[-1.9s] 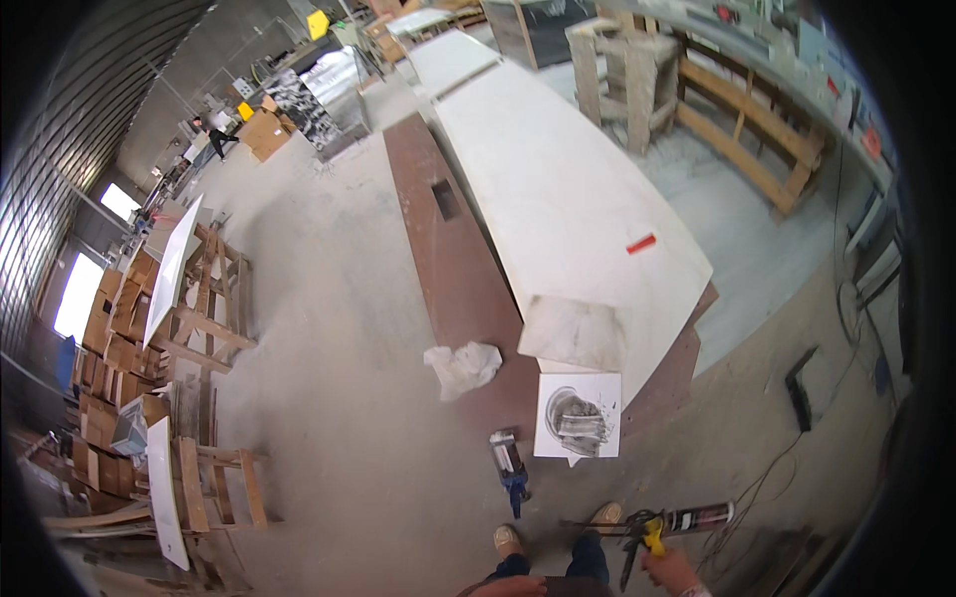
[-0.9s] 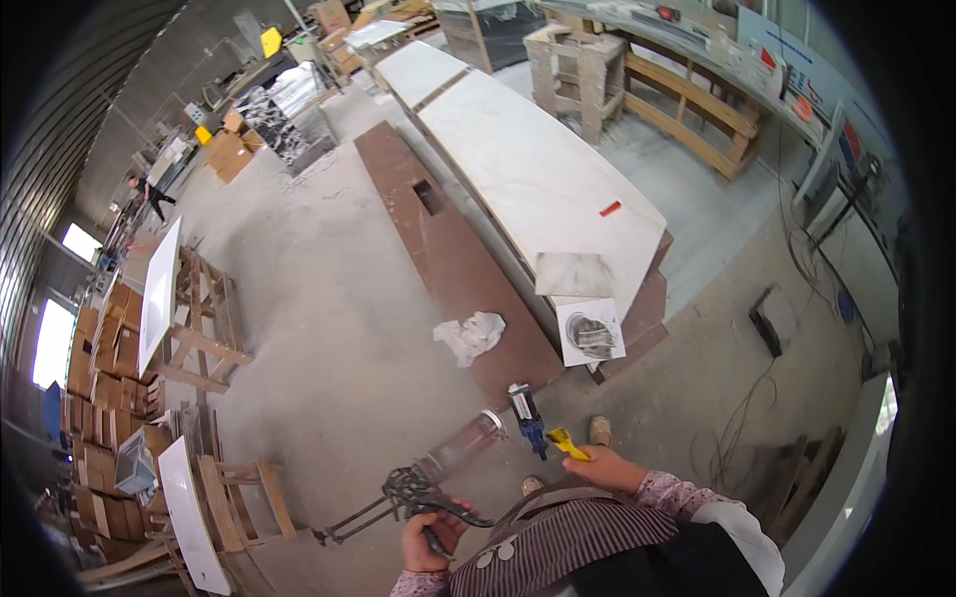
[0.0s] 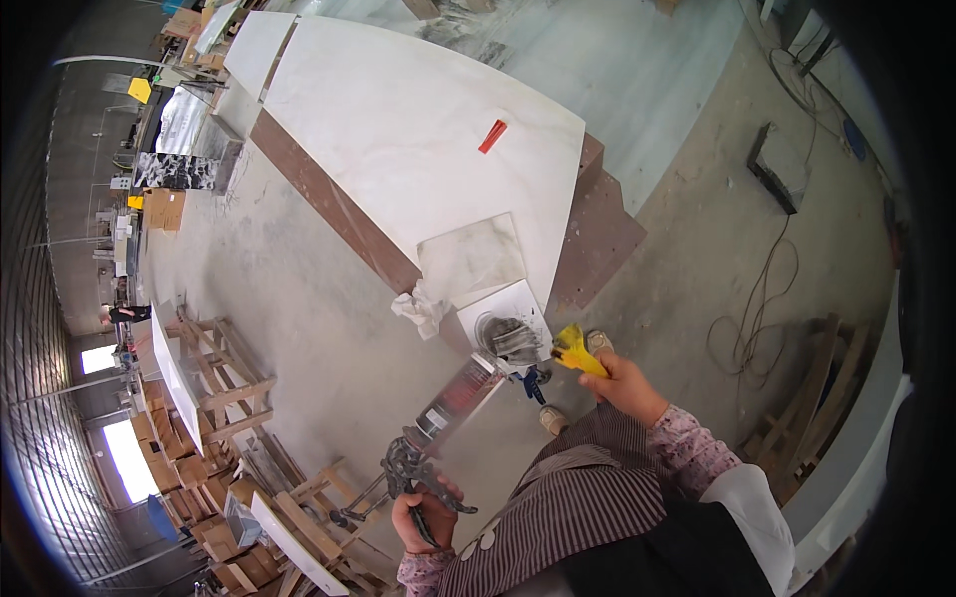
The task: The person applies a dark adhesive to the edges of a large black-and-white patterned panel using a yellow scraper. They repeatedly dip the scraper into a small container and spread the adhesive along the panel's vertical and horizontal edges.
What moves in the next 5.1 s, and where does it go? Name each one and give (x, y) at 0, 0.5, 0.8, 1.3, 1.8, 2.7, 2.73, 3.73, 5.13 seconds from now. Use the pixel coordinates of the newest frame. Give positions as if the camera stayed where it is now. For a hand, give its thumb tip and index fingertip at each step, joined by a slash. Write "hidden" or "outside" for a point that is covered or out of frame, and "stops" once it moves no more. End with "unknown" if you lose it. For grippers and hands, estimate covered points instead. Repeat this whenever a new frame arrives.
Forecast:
black caulking gun with cartridge: (423, 437) (433, 422) (433, 421) (437, 416) (435, 434) (593, 395) (595, 388) (630, 317) (627, 317)
yellow plastic scraper: (578, 355) (573, 353) (562, 343) (532, 359) (530, 345) (684, 396) (686, 396) (705, 403) (689, 352)
yellow-orange utility knife: (577, 342) (580, 352) (576, 335) (539, 355) (540, 335) (697, 390) (698, 390) (715, 396) (705, 343)
white square tile smeared with dark adhesive: (505, 328) (505, 328) (505, 328) (505, 328) (505, 328) (505, 328) (505, 328) hidden (519, 352)
left hand: (415, 496)/(430, 468) (420, 492)/(432, 469) (422, 491)/(431, 467) (424, 490)/(438, 466) (434, 507)/(448, 481) (596, 417)/(601, 409) (604, 412)/(608, 404) (654, 338)/(659, 337) (516, 388)/(513, 383)
right hand: (584, 377)/(592, 377) (592, 350)/(593, 360) (580, 359)/(587, 353) (557, 370)/(566, 363) (554, 354)/(564, 349) (691, 405)/(693, 413) (695, 406)/(697, 414) (714, 409)/(720, 407) (707, 368)/(704, 369)

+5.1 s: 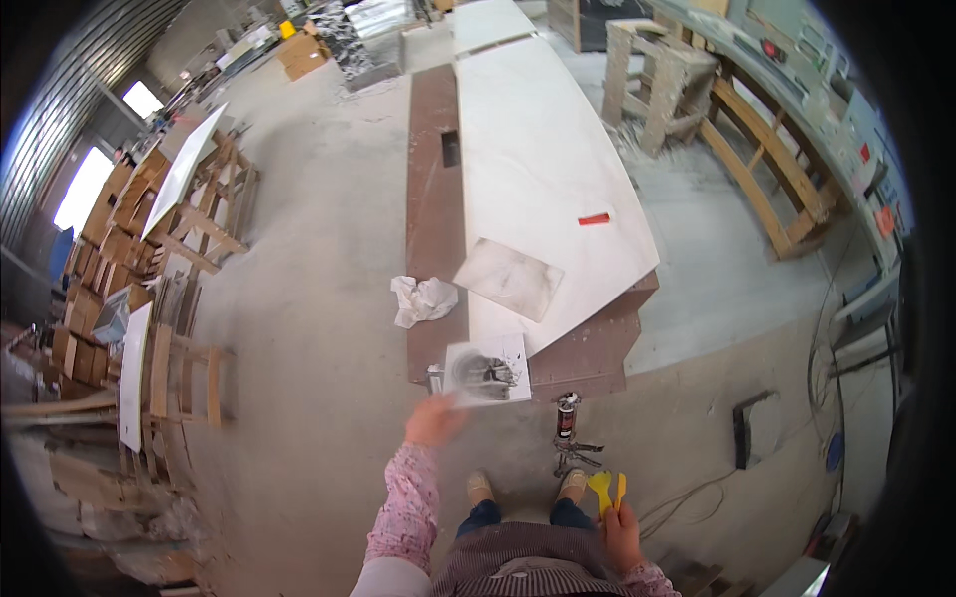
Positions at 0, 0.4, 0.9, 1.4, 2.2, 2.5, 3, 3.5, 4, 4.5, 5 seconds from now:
yellow plastic scraper: (602, 488) (494, 489) (312, 455) (236, 535) (180, 544) (178, 579) outside outside outside outside outside
yellow-orange utility knife: (620, 490) (462, 543) (235, 544) outside outside outside outside outside outside outside outside
white square tile smeared with dark adhesive: (487, 372) (437, 473) (237, 514) (200, 570) (191, 568) (191, 594) outside outside outside outside outside
left hand: (451, 403)/(451, 399) (404, 518)/(420, 493) (258, 558)/(258, 538) outside/(222, 588) (213, 590)/(210, 584) outside outside outside outside outside outside
right hand: (608, 510)/(603, 510) (484, 496)/(472, 477) (330, 479)/(324, 454) (235, 529)/(239, 523) (176, 533)/(183, 538) (172, 565)/(168, 570) outside outside outside outside outside

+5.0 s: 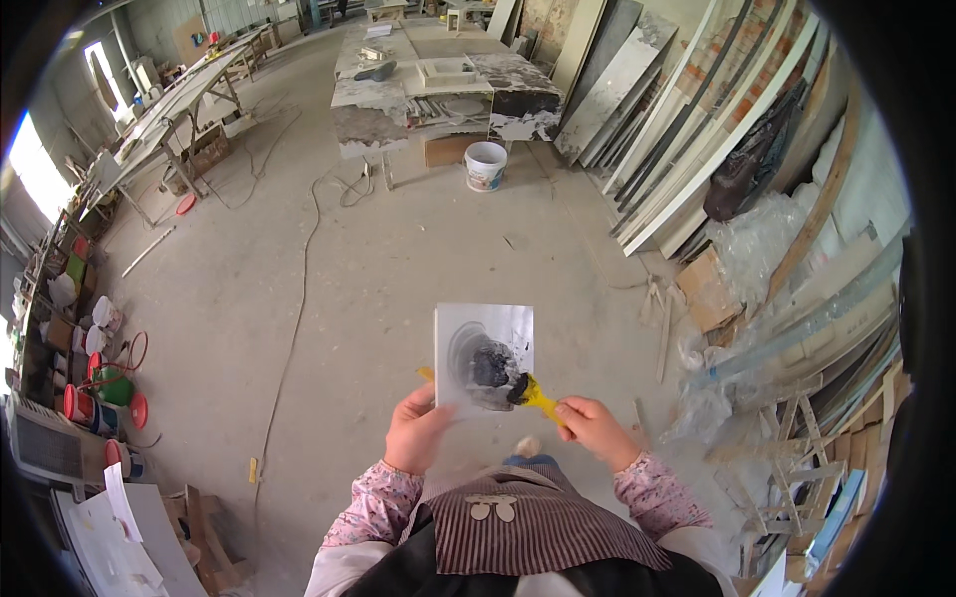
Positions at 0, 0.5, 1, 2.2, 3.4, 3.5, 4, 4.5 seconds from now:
yellow plastic scraper: (539, 400) (551, 265) (575, 204) (570, 101) (544, 97) (537, 98) (531, 83) (528, 85)
yellow-orange utility knife: (427, 373) (490, 257) (530, 191) (542, 106) (517, 94) (516, 96) stops
white square tile smeared with dark adhesive: (485, 358) (532, 252) (562, 192) (561, 107) (528, 89) (526, 90) stops
left hand: (450, 408)/(454, 383) (508, 285)/(511, 264) (542, 208)/(545, 201) (553, 114)/(551, 112) (532, 96)/(525, 95) (531, 98)/(524, 97) stops
right hand: (560, 407)/(550, 415) (568, 268)/(562, 284) (589, 205)/(581, 218) (584, 104)/(574, 99) (547, 93)/(550, 99) (542, 93)/(544, 100) (544, 82)/(533, 80) (541, 84)/(531, 83)

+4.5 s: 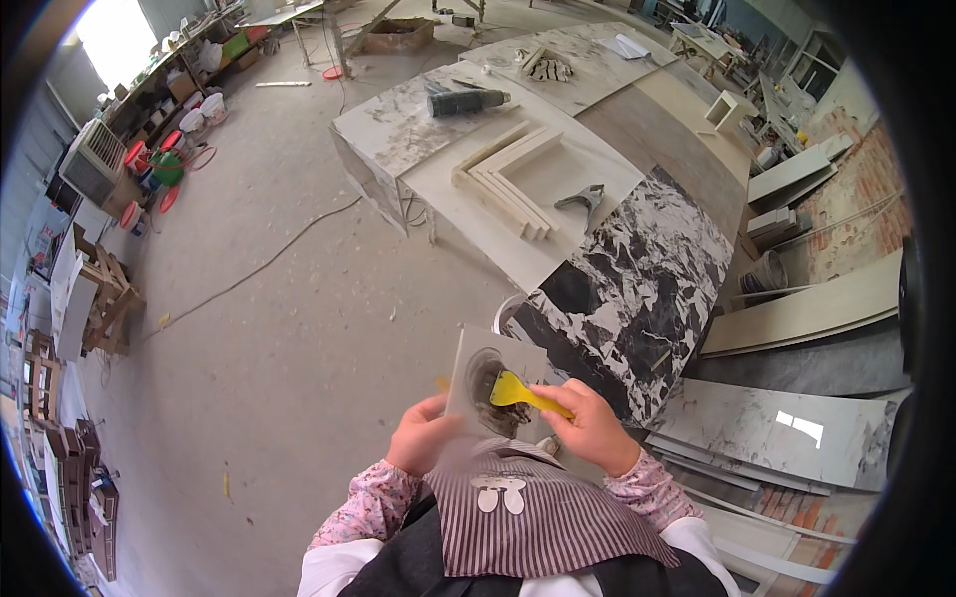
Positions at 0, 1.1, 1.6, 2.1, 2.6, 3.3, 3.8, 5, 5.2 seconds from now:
yellow plastic scraper: (521, 393) (542, 309) (578, 361) (596, 384) (619, 427) (594, 443) (512, 440) (465, 447) (468, 444)
yellow-orange utility knife: (442, 382) (377, 413) (385, 397) (412, 389) (425, 382) (432, 384) (430, 393) (537, 310) (551, 327)
white square tile smeared with dark adhesive: (497, 387) (426, 406) (436, 394) (458, 393) (472, 390) (477, 393) (489, 399) (425, 411) (428, 405)
left hand: (457, 418)/(467, 398) (393, 441)/(401, 420) (400, 427)/(411, 409) (420, 422)/(434, 405) (431, 417)/(446, 401) (439, 420)/(455, 403) (436, 427)/(456, 408) (380, 453)/(397, 432) (383, 447)/(399, 427)
right hand: (549, 419)/(537, 394) (552, 327)/(553, 329) (587, 379)/(587, 381) (605, 405)/(606, 406) (627, 443)/(627, 446) (600, 460)/(594, 461) (542, 441)/(536, 441) (547, 319)/(551, 323) (561, 336)/(564, 342)

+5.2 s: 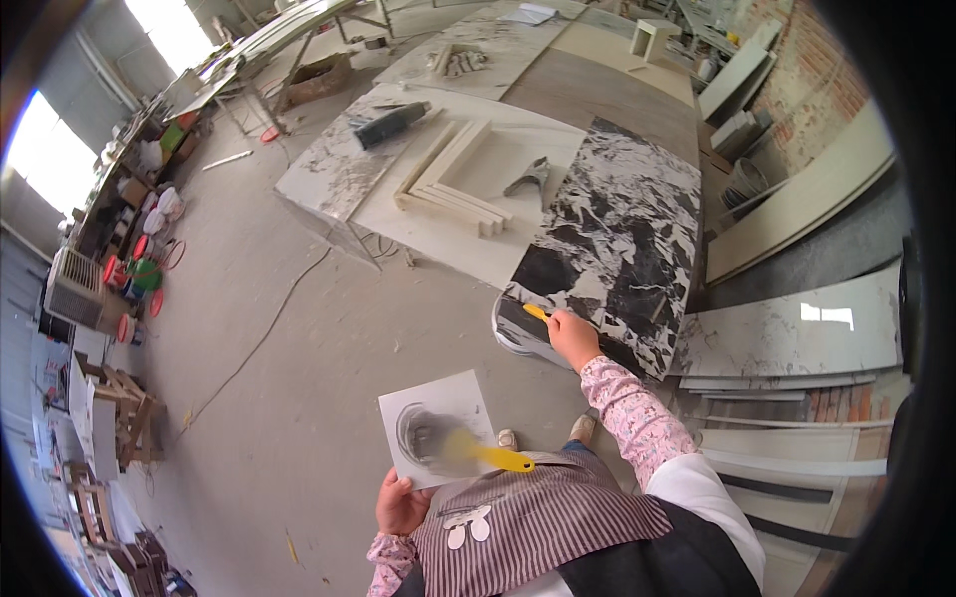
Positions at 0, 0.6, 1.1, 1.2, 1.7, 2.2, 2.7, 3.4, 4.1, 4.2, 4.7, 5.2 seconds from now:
yellow plastic scraper: (485, 454) (514, 439) (519, 440) (519, 440) (502, 435) (502, 433) (371, 501) (221, 589) outside outside outside outside
yellow-orange utility knife: (538, 313) (617, 361) (653, 382) (655, 383) (668, 403) (585, 390) (403, 423) (220, 579) outside outside outside outside
white square tile smeared with dark adhesive: (436, 428) (475, 404) (487, 400) (486, 399) (467, 398) (450, 411) (339, 512) outside outside outside outside outside
left hand: (405, 480)/(416, 456) (430, 446)/(445, 425) (440, 439)/(455, 414) (439, 440)/(454, 415) (424, 441)/(438, 416) (416, 464)/(425, 439) (348, 555)/(344, 532) outside outside outside outside outside
right hand: (550, 319)/(556, 324) (628, 369)/(630, 375) (663, 389)/(665, 395) (666, 391)/(668, 397) (677, 412)/(675, 420) (578, 409)/(577, 427) (416, 439)/(427, 441) (228, 585)/(215, 582) outside outside outside outside

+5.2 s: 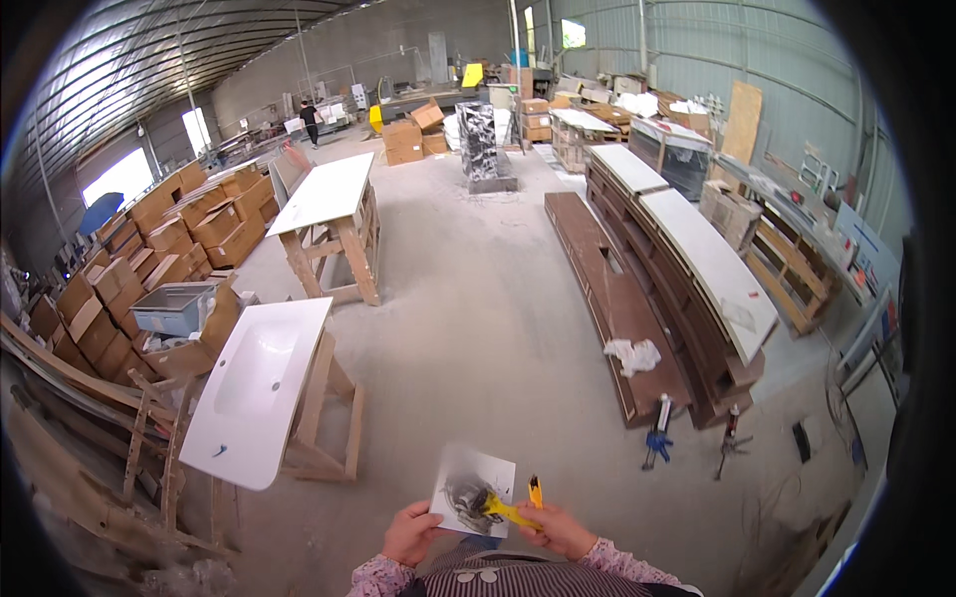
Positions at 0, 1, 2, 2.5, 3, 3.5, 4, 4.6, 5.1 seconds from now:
yellow plastic scraper: (505, 510) (509, 218) (539, 156) (538, 142) (555, 135) (539, 124) (522, 119) (500, 120) (497, 135)
yellow-orange utility knife: (536, 494) (526, 215) (548, 155) (546, 141) (561, 134) (544, 122) (525, 115) (500, 118) (495, 133)
white square tile smeared with dark adhesive: (474, 491) (452, 259) (499, 167) (501, 149) (523, 136) (516, 138) (508, 125) (509, 133) (510, 143)
left hand: (439, 516)/(451, 502) (436, 265)/(442, 266) (487, 165)/(488, 167) (495, 150)/(496, 151) (518, 136)/(520, 138) (515, 138)/(515, 140) (509, 125)/(510, 126) (517, 130)/(515, 131) (515, 140)/(514, 142)
right hand: (523, 508)/(514, 513) (520, 219)/(515, 223) (544, 155)/(540, 158) (542, 141)/(539, 144) (557, 134)/(556, 136) (542, 123)/(539, 125) (524, 117)/(523, 119) (501, 118)/(501, 120) (497, 133)/(497, 137)

